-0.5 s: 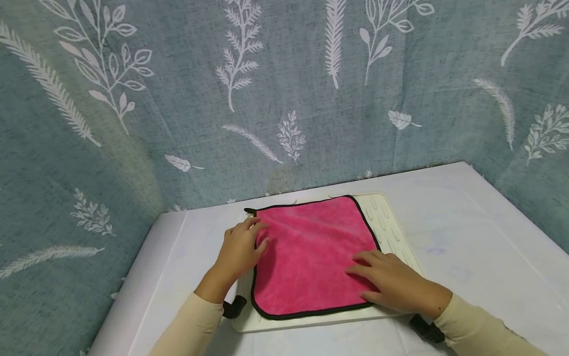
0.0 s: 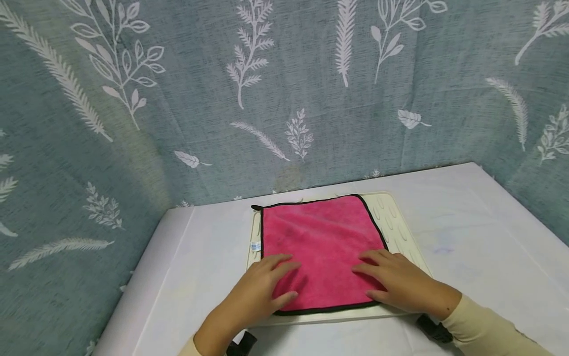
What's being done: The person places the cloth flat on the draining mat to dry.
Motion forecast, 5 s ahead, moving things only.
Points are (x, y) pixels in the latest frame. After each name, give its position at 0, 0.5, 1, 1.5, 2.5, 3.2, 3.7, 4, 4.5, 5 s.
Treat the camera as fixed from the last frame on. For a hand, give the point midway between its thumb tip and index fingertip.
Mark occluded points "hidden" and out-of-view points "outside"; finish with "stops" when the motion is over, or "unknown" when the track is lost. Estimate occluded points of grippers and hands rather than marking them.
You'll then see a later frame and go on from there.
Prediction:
left hand: (291, 277) (294, 301) (290, 301) (286, 296) (273, 293) (268, 301) (275, 293) (282, 289) stops
right hand: (351, 281) (350, 281) (355, 292) (357, 291) (360, 277) (366, 288) (365, 295) (368, 294) (376, 294) (374, 293)

